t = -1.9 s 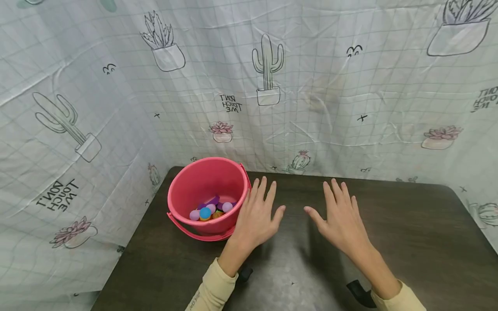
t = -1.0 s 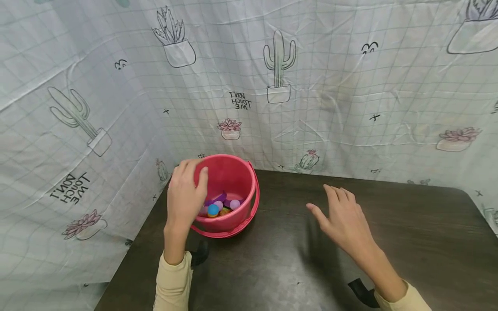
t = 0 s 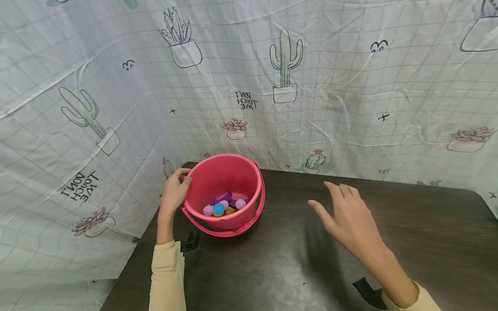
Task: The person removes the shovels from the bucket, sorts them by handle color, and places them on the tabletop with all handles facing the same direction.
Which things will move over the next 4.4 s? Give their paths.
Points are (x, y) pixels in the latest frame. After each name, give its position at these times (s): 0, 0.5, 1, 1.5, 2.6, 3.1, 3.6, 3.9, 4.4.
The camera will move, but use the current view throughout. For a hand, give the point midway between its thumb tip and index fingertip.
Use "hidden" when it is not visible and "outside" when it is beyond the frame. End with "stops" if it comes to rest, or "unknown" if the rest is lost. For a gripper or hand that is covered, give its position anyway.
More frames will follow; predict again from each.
right hand: (326, 192) (315, 188) (294, 181) (263, 179) (223, 184) (220, 191) (218, 198) (219, 203) (225, 202)

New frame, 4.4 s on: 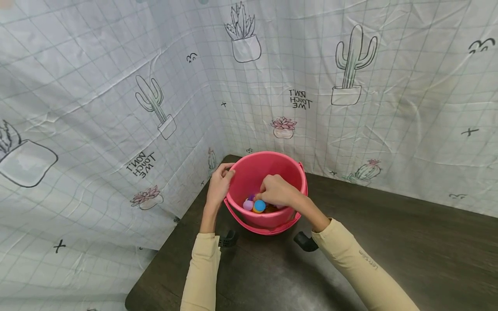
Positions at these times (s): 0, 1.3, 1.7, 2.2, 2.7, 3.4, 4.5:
purple toy shovel with pink handle: (256, 197) (268, 195) (273, 193) (274, 179) (304, 157) (339, 175) (365, 195)
right hand: (268, 202) (275, 193) (286, 189) (301, 175) (335, 170) (355, 190) (373, 201)

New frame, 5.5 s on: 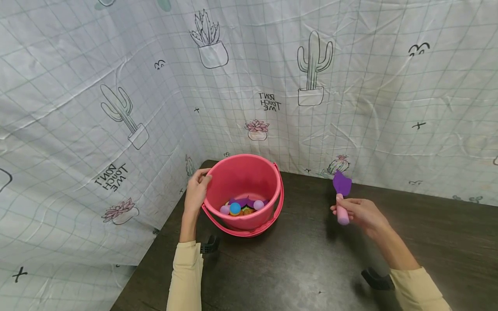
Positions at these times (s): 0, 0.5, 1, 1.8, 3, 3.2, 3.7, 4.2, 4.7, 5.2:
purple toy shovel with pink handle: (341, 198) (331, 198) (333, 195) (328, 199) (329, 198) (333, 200) stops
right hand: (342, 201) (337, 206) (337, 205) (332, 209) (332, 208) (334, 203) (335, 191) (325, 178) (315, 170) (290, 168)

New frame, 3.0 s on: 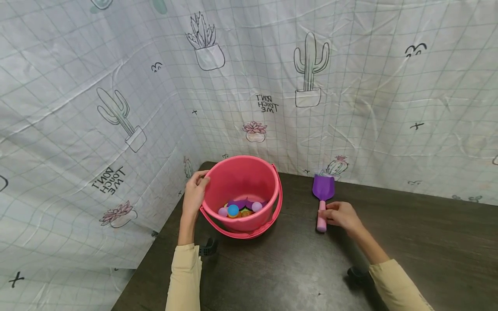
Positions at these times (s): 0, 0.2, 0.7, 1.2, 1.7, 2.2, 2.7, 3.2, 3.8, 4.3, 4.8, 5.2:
right hand: (331, 210) (333, 205) (333, 193) (322, 180) (312, 172) (287, 170) (263, 183) (252, 190) (253, 193) (253, 195) (254, 196) (257, 201)

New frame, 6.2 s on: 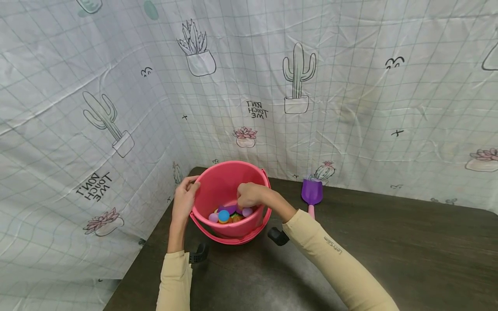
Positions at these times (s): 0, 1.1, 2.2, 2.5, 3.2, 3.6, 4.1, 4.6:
purple toy shovel with pink handle: (246, 211) (246, 200) (242, 182) (240, 177) (257, 170) (263, 167) (272, 166) (280, 163)
right hand: (253, 205) (254, 195) (257, 179) (256, 183) (267, 176) (275, 173) (282, 170) (290, 168)

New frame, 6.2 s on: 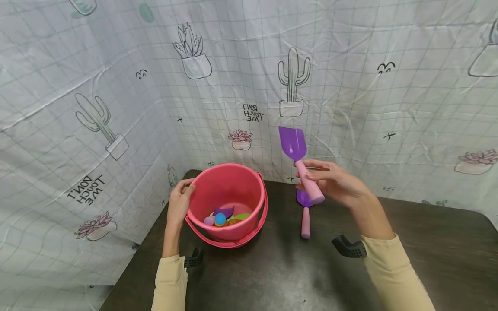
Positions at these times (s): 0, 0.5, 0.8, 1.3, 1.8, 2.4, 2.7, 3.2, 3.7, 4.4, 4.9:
purple toy shovel with pink handle: (300, 164) (305, 162) (309, 163) (315, 162) (324, 162) (333, 170) (338, 175) (347, 183) (350, 189) (352, 193) (351, 197)
right hand: (309, 170) (316, 168) (319, 169) (325, 167) (333, 167) (341, 176) (346, 181) (353, 190) (356, 196) (359, 201) (358, 204)

